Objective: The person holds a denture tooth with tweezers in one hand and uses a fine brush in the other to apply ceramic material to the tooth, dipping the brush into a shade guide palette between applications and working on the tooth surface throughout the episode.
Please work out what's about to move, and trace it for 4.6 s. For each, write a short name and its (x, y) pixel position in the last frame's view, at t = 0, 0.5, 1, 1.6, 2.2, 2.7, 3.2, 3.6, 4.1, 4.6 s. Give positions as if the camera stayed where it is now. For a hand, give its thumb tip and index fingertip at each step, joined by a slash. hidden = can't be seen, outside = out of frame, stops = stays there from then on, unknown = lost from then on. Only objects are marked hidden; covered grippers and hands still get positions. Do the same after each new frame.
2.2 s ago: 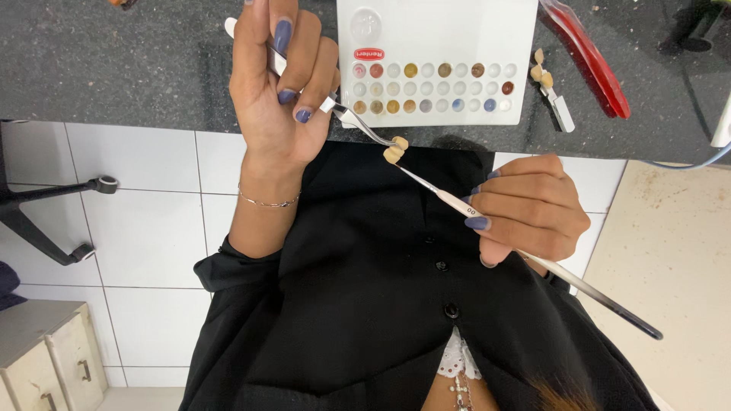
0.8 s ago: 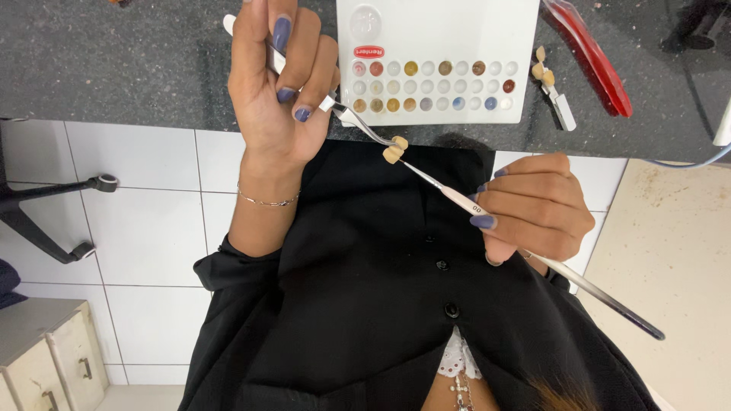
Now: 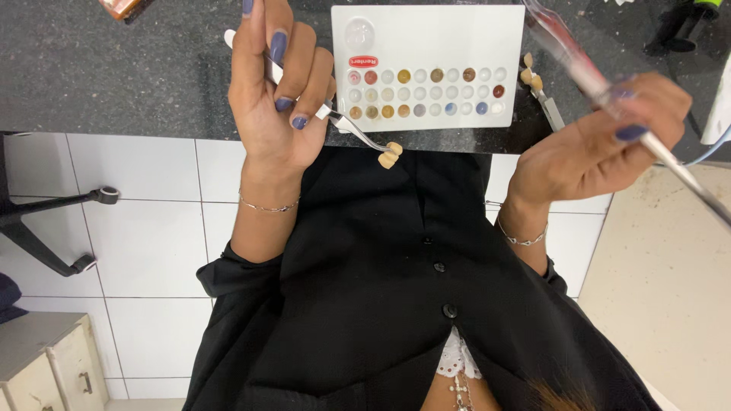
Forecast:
fine white-handled brush: (628, 118) (634, 160) (633, 159) (635, 174) (555, 199) (536, 220) (535, 223) (537, 228) (533, 231) (535, 234)
right hand: (620, 127)/(614, 111) (606, 158)/(588, 139) (608, 156)/(585, 137) (612, 170)/(596, 145) (537, 222)/(513, 192) (502, 235)/(484, 203) (500, 242)/(481, 208) (496, 242)/(482, 209) (488, 244)/(476, 212) (490, 246)/(478, 214)

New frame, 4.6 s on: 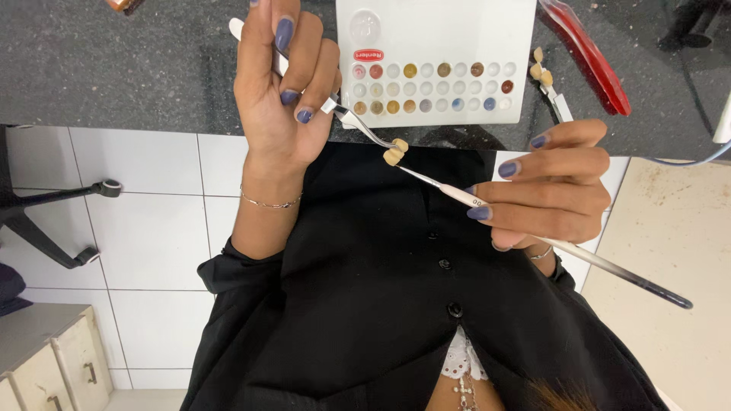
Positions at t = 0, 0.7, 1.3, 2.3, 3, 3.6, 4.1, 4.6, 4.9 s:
fine white-handled brush: (541, 236) (543, 237) (551, 234) (649, 144) (647, 148) (539, 233) stops
right hand: (494, 248)/(482, 214) (496, 249)/(485, 213) (507, 239)/(497, 207) (615, 149)/(596, 123) (612, 150)/(592, 125) (499, 237)/(486, 210) (489, 231)/(478, 202) stops

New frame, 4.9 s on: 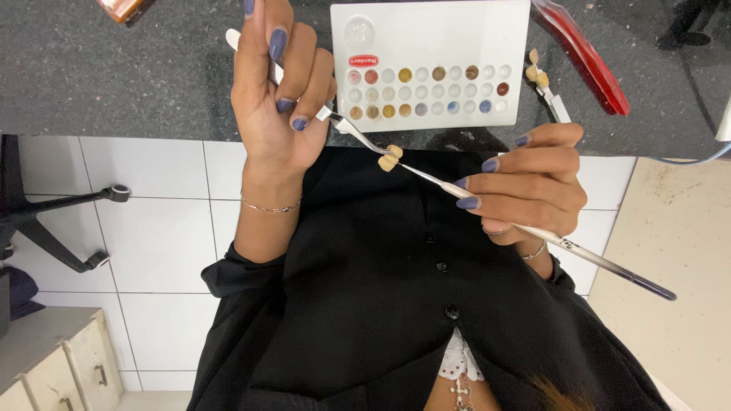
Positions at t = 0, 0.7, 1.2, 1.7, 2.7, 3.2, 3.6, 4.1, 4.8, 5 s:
fine white-handled brush: (535, 231) (537, 233) (537, 231) (531, 234) (542, 229) (634, 165) (622, 164) (544, 221) stops
left hand: (248, 13)/(281, 67) (252, 16)/(284, 68) (248, 21)/(281, 70) (247, 19)/(279, 67) (249, 15)/(283, 65) (177, 30)/(269, 71) (184, 28)/(263, 78) (212, 14)/(270, 84) (224, 14)/(278, 80) (223, 14)/(278, 81)
right hand: (484, 230)/(475, 203) (490, 238)/(478, 210) (491, 236)/(480, 209) (482, 236)/(472, 210) (491, 229)/(480, 200) (598, 177)/(588, 140) (584, 169)/(569, 137) (511, 227)/(495, 202) (497, 223)/(482, 191) (498, 223)/(484, 193)

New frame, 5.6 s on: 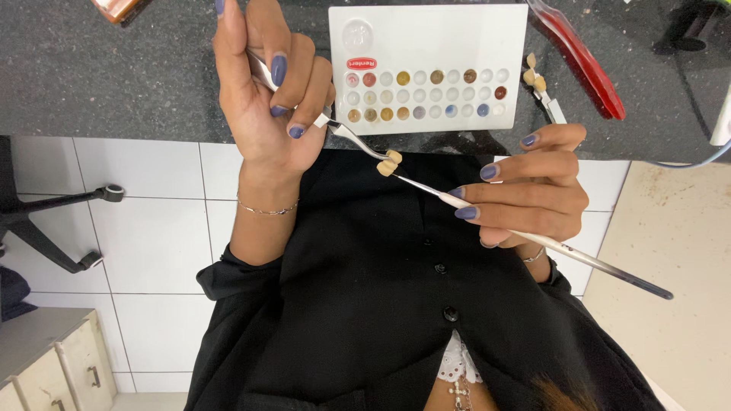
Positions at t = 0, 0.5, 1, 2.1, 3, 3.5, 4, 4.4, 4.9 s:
fine white-handled brush: (530, 235) (523, 236) (524, 235) (636, 213) (671, 104) (661, 129) (656, 143) (653, 148) (650, 153)
right hand: (482, 245)/(468, 214) (477, 246)/(466, 218) (477, 244)/(466, 216) (612, 197)/(604, 186) (655, 100)/(631, 87) (622, 137)/(605, 111) (596, 148)/(590, 120) (590, 152)/(583, 123) (593, 154)/(585, 129)

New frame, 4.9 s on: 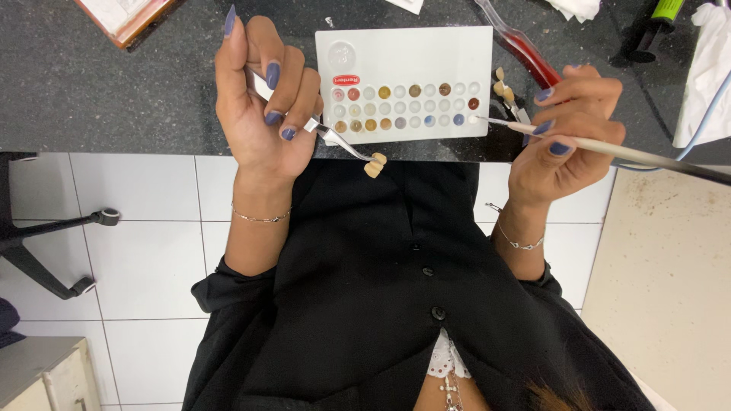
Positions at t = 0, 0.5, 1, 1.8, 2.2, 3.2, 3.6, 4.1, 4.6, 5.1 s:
fine white-handled brush: (608, 148) (614, 137) (614, 135) (610, 140) (517, 186) (525, 182) stops
right hand: (558, 151)/(552, 131) (573, 142)/(562, 124) (572, 144)/(563, 122) (567, 149)/(560, 125) (509, 192)/(494, 173) (490, 187)/(476, 173) stops

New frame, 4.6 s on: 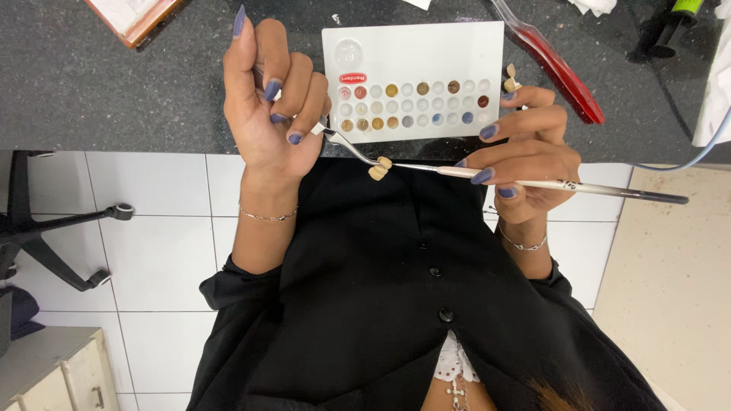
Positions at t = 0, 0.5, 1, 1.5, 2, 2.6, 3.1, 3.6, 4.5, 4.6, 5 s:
fine white-handled brush: (538, 183) (537, 183) (541, 183) (539, 182) (539, 184) (602, 178) (529, 148) (528, 143) (487, 118) (477, 144) (520, 146)
right hand: (497, 186)/(485, 174) (500, 189)/(486, 175) (503, 187)/(488, 173) (504, 185)/(488, 174) (504, 192)/(487, 176) (588, 178)/(573, 161) (531, 178)/(555, 158) (495, 127)/(507, 116) (463, 115)/(477, 108) (447, 127)/(463, 118) (476, 127)/(488, 109)

